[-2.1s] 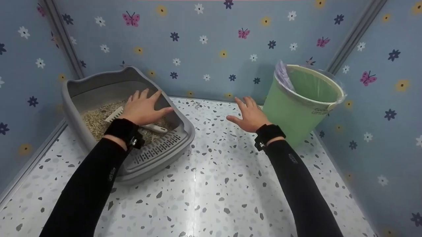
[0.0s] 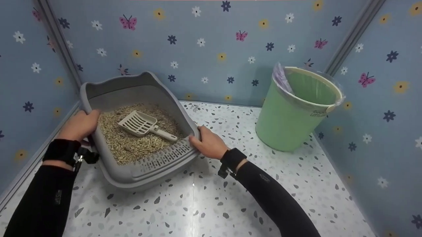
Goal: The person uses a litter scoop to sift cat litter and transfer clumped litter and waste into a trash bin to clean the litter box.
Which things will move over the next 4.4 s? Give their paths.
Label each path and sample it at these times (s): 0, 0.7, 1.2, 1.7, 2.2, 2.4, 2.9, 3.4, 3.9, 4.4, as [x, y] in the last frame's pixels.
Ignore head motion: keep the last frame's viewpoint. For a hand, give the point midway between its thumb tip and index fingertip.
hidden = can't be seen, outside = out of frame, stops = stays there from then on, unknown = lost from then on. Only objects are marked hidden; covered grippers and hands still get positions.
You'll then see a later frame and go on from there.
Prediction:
gray plastic litter box: [138, 130] [162, 131] [167, 132] [170, 132] [178, 134] [181, 135] [184, 138] [188, 140] stops
right hand: [189, 130] [206, 138] [204, 124] [206, 127] [215, 134] [219, 137] [223, 141] [227, 145] [228, 148] [229, 148]

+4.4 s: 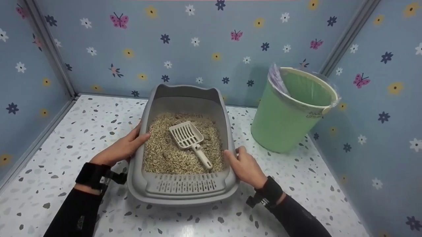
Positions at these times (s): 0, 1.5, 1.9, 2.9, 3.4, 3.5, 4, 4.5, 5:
beige slotted litter scoop: [191, 140] [189, 138] [188, 138] [187, 135] [198, 124] [203, 123] [213, 128] [215, 134] [215, 130]
right hand: [224, 150] [196, 153] [198, 153] [197, 137] [208, 120] [213, 117] [214, 111] [208, 111] [211, 114]

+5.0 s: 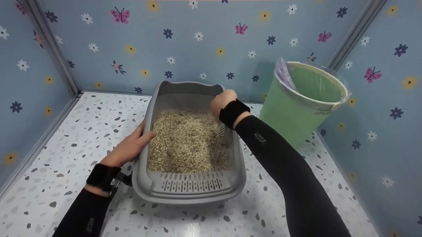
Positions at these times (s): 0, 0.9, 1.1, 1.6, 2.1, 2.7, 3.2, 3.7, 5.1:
beige slotted litter scoop: [220, 128] [213, 129] [212, 129] [208, 129] [199, 129] [187, 131] [182, 131] [177, 131] [172, 129]
right hand: [216, 111] [210, 111] [213, 108] [210, 110] [203, 117] [190, 129] [186, 131] [180, 131] [183, 127]

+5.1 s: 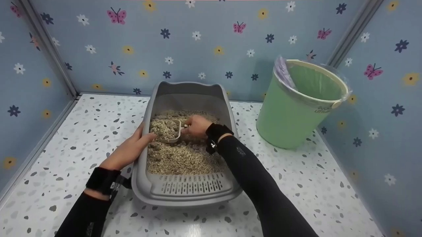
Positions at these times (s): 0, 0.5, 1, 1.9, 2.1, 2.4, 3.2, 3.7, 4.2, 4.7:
beige slotted litter scoop: [171, 130] [170, 129] [168, 132] [169, 129] [169, 129] [169, 127] [171, 122] [176, 119] [180, 115] [182, 115]
right hand: [182, 128] [180, 129] [177, 130] [178, 129] [176, 128] [176, 126] [181, 124] [185, 122] [190, 121] [191, 122]

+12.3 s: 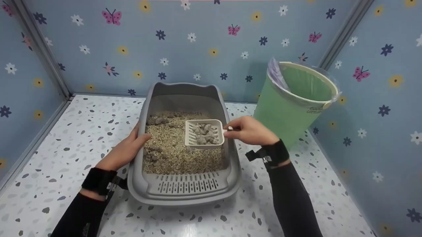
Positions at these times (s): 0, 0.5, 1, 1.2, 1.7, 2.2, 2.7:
beige slotted litter scoop: hidden hidden [209, 136] [202, 135] [207, 132] [206, 130] [209, 126]

